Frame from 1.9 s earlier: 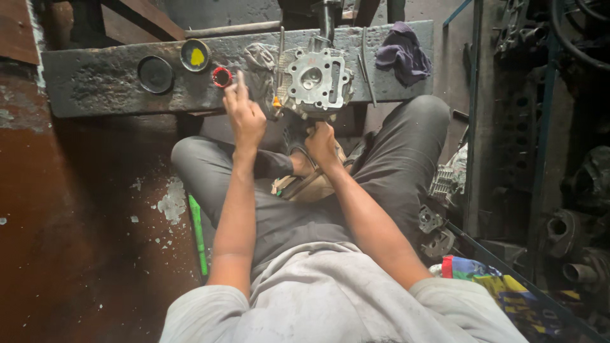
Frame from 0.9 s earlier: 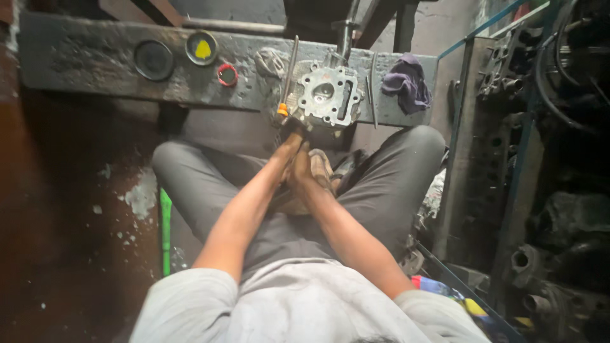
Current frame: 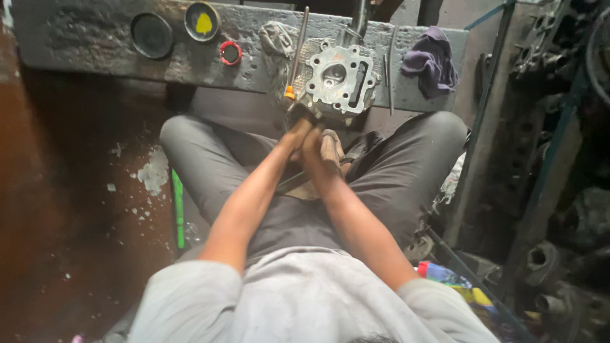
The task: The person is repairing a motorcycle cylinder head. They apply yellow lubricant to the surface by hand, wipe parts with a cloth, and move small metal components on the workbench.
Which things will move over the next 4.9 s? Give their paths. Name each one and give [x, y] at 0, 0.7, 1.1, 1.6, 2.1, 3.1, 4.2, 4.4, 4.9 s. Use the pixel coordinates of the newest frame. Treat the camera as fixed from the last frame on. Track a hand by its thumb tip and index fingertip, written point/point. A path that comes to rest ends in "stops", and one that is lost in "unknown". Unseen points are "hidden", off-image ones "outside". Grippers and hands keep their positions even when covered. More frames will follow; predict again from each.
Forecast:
left hand: [316, 121]/[321, 124] [308, 140]/[318, 144] [207, 71]/[181, 41] [220, 78]/[207, 22] [219, 78]/[209, 25] [231, 69]/[214, 35] [314, 124]/[328, 93] [314, 121]/[327, 89] [321, 126]/[327, 87]
right hand: [311, 126]/[314, 120] [328, 117]/[333, 112] [319, 122]/[326, 115] [339, 142]/[341, 134] [323, 138]/[327, 124] [325, 134]/[324, 131] [326, 132]/[328, 128] [322, 133]/[324, 128] [322, 128]/[325, 134]

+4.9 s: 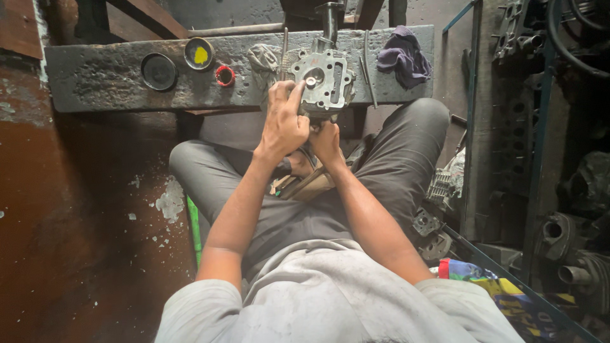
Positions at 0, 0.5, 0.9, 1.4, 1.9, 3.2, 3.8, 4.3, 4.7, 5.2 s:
round metal engine valve: [311, 82] [309, 85] [310, 87] [311, 84] [308, 86] [313, 89] [314, 96] [314, 92] stops
left hand: [301, 117]/[300, 81] [297, 109]/[300, 81] [293, 104]/[297, 83] [304, 115]/[301, 82] [268, 87]/[258, 63] [308, 129]/[306, 129] [311, 136]/[308, 133] [319, 141]/[301, 126] [308, 134]/[315, 131] [302, 136]/[316, 138]
right hand: [309, 126]/[313, 132] [311, 126]/[310, 122] [311, 127]/[311, 124] [308, 126]/[310, 120] [310, 131]/[312, 128] [303, 147]/[304, 140] [319, 136]/[322, 134] [329, 118]/[329, 112] [313, 120]/[313, 116] [313, 116]/[313, 114]

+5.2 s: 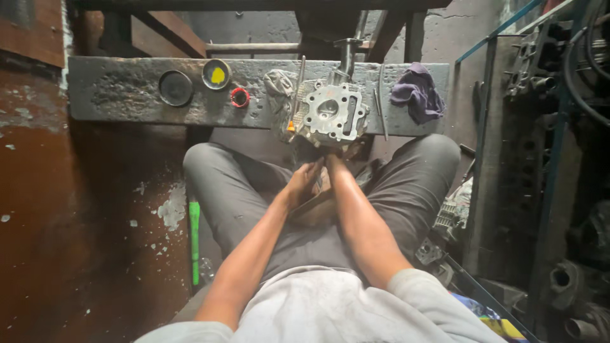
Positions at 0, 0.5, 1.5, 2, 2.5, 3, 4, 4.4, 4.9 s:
left hand: [311, 162]/[324, 163] [318, 158]/[327, 161] [322, 146]/[325, 153] [327, 157]/[328, 156] [322, 155]/[326, 157] [319, 161]/[324, 161] [329, 140]/[310, 112] [355, 150]/[318, 100] [335, 161]/[313, 123]
right hand: [323, 142]/[322, 139] [327, 142]/[327, 140] [318, 154]/[318, 151] [321, 148]/[321, 146] [327, 140]/[327, 140] [329, 140]/[327, 140] [331, 154]/[331, 153] [345, 164]/[344, 158] [322, 160]/[325, 164]

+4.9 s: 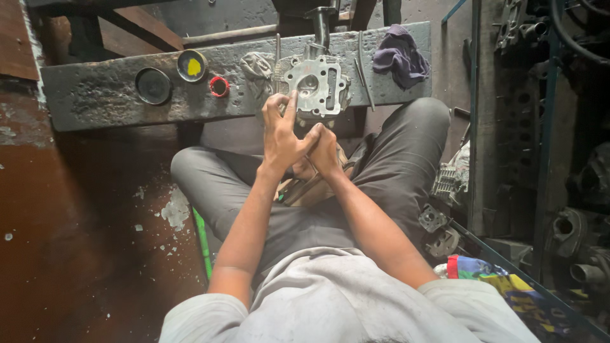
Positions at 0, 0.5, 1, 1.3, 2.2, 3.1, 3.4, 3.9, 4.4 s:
left hand: [318, 129]/[292, 92] [323, 129]/[297, 91] [322, 124]/[292, 84] [257, 109]/[258, 85] [265, 88]/[256, 90] [312, 135]/[306, 133] [311, 138]/[303, 137] [305, 131]/[313, 132] [312, 130]/[315, 134]
right hand: [308, 133]/[311, 137] [306, 134]/[312, 139] [305, 135]/[312, 139] [309, 136]/[312, 132] [308, 136]/[309, 135] [308, 142]/[314, 141] [316, 140]/[319, 144] [321, 130]/[322, 129] [311, 125]/[311, 125]

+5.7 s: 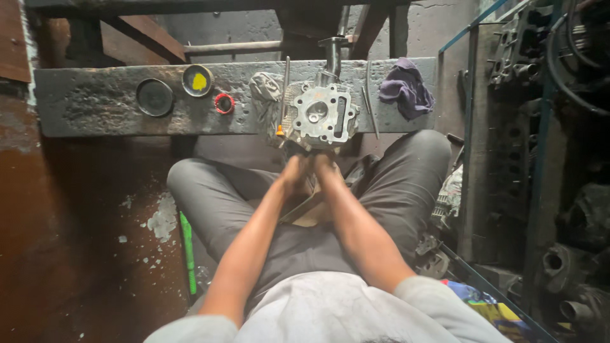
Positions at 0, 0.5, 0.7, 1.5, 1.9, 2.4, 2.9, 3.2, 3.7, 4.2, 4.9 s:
left hand: [312, 157]/[317, 161] [311, 145]/[317, 149] [309, 147]/[316, 151] [294, 181]/[295, 182] [173, 244]/[186, 229] outside outside outside [238, 175]/[244, 178] [296, 147]/[309, 150] [297, 152]/[312, 157]
right hand: [314, 142]/[313, 144] [309, 145]/[308, 148] [309, 140]/[308, 144] [342, 146]/[339, 152] [523, 143]/[494, 140] [559, 207]/[526, 201] outside/[590, 163] [581, 182]/[557, 192] [343, 160]/[341, 163] [303, 151]/[302, 152] [323, 135]/[324, 134]

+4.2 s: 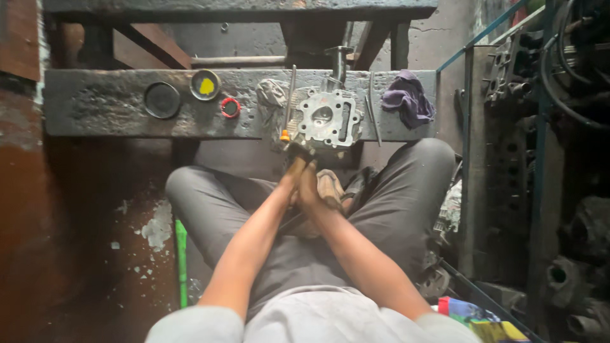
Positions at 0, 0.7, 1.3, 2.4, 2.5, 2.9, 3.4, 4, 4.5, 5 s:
left hand: [305, 155]/[317, 159] [305, 160]/[320, 166] [314, 157]/[325, 163] [311, 190]/[311, 187] [277, 161]/[278, 161] [224, 129]/[211, 89] [221, 127]/[214, 88] [222, 125]/[215, 88] [275, 150]/[280, 117] [298, 160]/[307, 123]
right hand: [312, 160]/[311, 160] [332, 146]/[332, 145] [328, 148]/[329, 146] [332, 149]/[337, 145] [330, 152]/[335, 148] [336, 165]/[335, 160] [314, 165]/[319, 157] [316, 169]/[316, 165] [310, 165]/[314, 159] [309, 164]/[312, 158]

